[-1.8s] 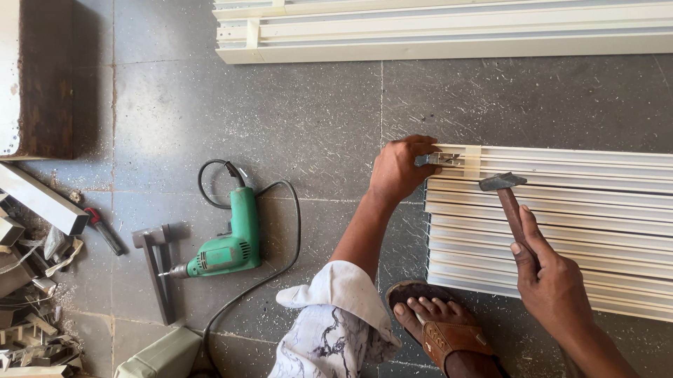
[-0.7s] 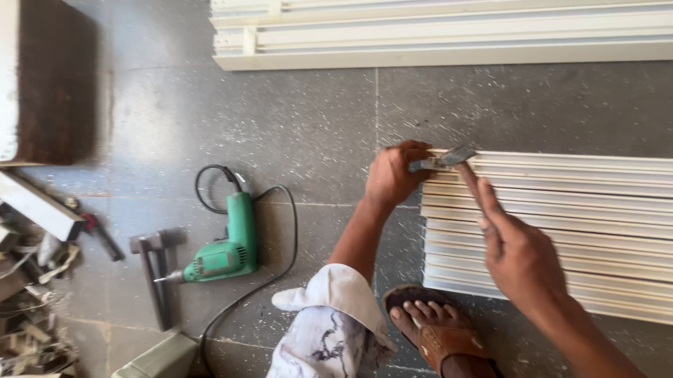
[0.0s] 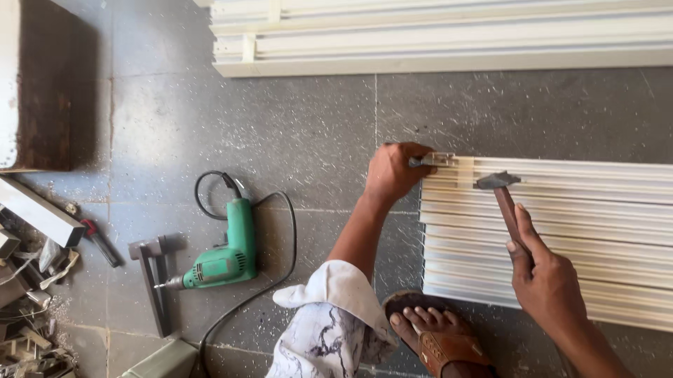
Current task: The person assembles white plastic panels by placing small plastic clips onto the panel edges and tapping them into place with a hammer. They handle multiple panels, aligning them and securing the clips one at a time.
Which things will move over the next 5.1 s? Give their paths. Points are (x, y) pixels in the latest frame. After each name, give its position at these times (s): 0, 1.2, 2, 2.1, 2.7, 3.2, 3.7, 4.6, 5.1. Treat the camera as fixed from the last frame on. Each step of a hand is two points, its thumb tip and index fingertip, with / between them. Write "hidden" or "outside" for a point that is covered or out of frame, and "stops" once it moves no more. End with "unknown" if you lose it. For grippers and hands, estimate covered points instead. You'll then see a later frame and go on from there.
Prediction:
hammer with wooden handle: (510, 216) (511, 219) (481, 187) (489, 188) (547, 351) stops
small white plastic clip: (440, 160) (439, 160) (438, 159) (441, 162) (380, 152) stops
dark metal hand punch tool: (153, 279) (153, 279) (153, 279) (153, 279) (153, 279) (153, 279) (120, 297) (473, 100) (491, 106)
left hand: (434, 169)/(433, 152) (433, 168)/(433, 151) (432, 168)/(432, 151) (431, 170)/(430, 152) (381, 168)/(361, 176) (135, 298)/(147, 299) (124, 272)/(135, 276) (464, 76)/(455, 123) (478, 92)/(470, 133)
right hand: (510, 247)/(524, 204) (507, 246)/(525, 205) (487, 217)/(495, 172) (482, 215)/(489, 172) (407, 333)/(394, 311) (408, 336)/(395, 304) (475, 270)/(483, 225) (536, 210)/(571, 156) (535, 210)/(569, 158)

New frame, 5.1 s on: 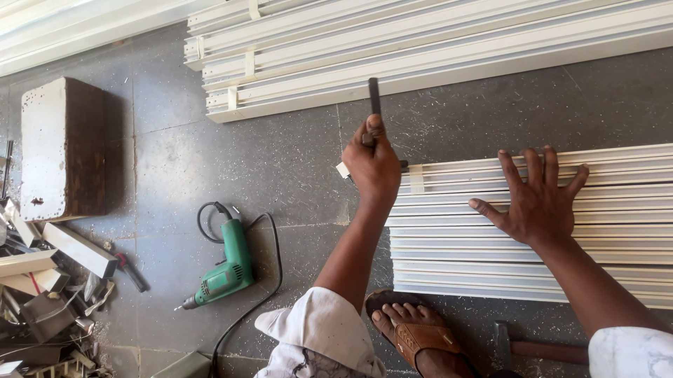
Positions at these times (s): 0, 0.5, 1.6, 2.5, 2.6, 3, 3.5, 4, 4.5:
dark metal hand punch tool: (374, 126) (379, 131) (372, 147) (380, 157) (380, 158) (378, 156) (383, 170) (380, 176) (376, 175)
left hand: (375, 114)/(385, 147) (379, 124)/(389, 155) (375, 153)/(382, 142) (379, 172)/(387, 136) (378, 170)/(385, 144) (377, 159)/(380, 138) (374, 179)/(369, 128) (379, 184)/(385, 162) (370, 185)/(371, 142)

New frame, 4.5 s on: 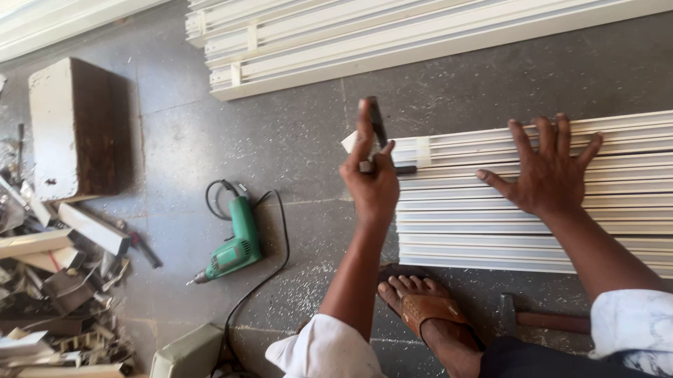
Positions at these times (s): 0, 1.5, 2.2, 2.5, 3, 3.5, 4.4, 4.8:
dark metal hand punch tool: (377, 145) (386, 158) (385, 167) (382, 163) (392, 187) (386, 175) (391, 197) (396, 215)
left hand: (373, 158)/(373, 112) (382, 179)/(370, 116) (385, 177)/(395, 160) (376, 182)/(369, 127) (386, 198)/(396, 157) (381, 191)/(372, 138) (389, 205)/(376, 157) (395, 211)/(408, 202)

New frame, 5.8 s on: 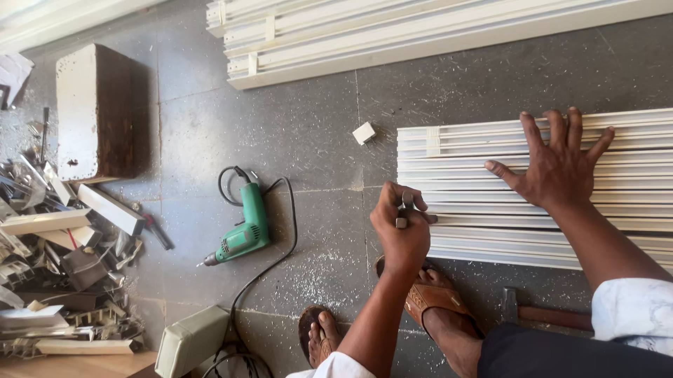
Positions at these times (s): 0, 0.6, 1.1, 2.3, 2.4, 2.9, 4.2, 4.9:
dark metal hand punch tool: (406, 211) (406, 222) (414, 227) (407, 251) (406, 252) (403, 256) (271, 319) hidden
taped bundle of white panels: (544, 229) (544, 229) (544, 229) (544, 229) (544, 229) (544, 229) (544, 229) (609, 217)
left hand: (404, 214)/(413, 201) (403, 230)/(387, 177) (409, 227)/(404, 184) (404, 250)/(414, 237) (403, 249)/(416, 238) (396, 258)/(388, 209) (268, 317)/(263, 310) (421, 199)/(402, 201)
right hand: (492, 168)/(528, 118) (492, 168)/(528, 116) (493, 167)/(529, 115) (487, 168)/(522, 115) (487, 167)/(523, 115) (488, 167)/(525, 115) (498, 163)/(540, 112) (574, 275)/(593, 263)

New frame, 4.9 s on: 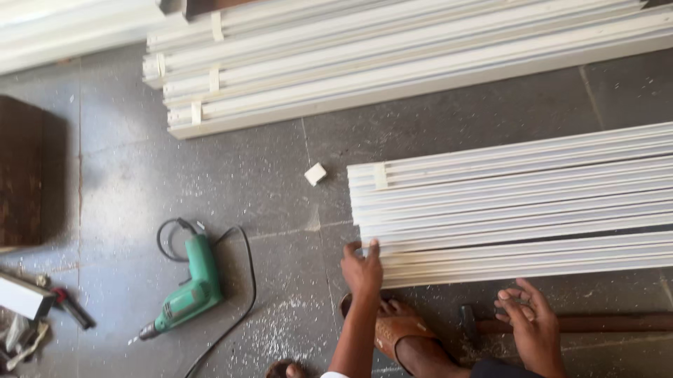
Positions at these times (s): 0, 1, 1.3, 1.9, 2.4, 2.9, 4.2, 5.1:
taped bundle of white panels: (520, 245) (517, 251) (514, 254) (518, 285) (502, 308) (564, 272) (434, 274) (477, 262)
left hand: (376, 241)/(358, 245) (377, 251)/(362, 239) (370, 247)/(368, 240) (350, 286)/(349, 283) (409, 376)/(404, 276) (521, 342)/(512, 234) (225, 305)/(258, 253) (321, 247)/(326, 234)
right hand: (505, 296)/(516, 285) (571, 278)/(553, 285) (558, 278)/(547, 287) outside/(645, 229) (569, 259)/(591, 222) (503, 284)/(522, 191) (559, 305)/(516, 235) (575, 284)/(521, 239)

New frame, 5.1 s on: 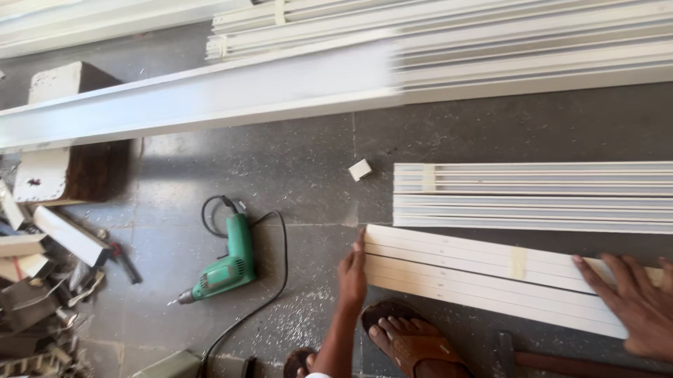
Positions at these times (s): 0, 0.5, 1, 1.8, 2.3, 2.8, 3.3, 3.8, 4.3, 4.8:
taped bundle of white panels: (520, 279) (556, 296) (563, 291) (545, 291) stops
taped bundle of white panels: (534, 196) (534, 196) (572, 197) (490, 285) (580, 215) (483, 105) (468, 225) (504, 213) (526, 205) (535, 219)
left hand: (355, 243)/(361, 229) (431, 243)/(406, 214) (409, 234)/(428, 161) (324, 371)/(320, 255) (452, 297)/(469, 201) (212, 79)/(271, 29) (252, 255)/(282, 216) (338, 210)/(356, 195) (347, 203)/(354, 201) (386, 203)/(391, 202)
right hand: (635, 321)/(577, 262) (604, 332)/(573, 254) (536, 319)/(559, 248) (446, 292)/(438, 248) (367, 366)/(358, 328) (498, 327)/(457, 231) (400, 342)/(390, 301) (452, 323)/(428, 271) (624, 241)/(583, 169) (558, 237)/(580, 184)

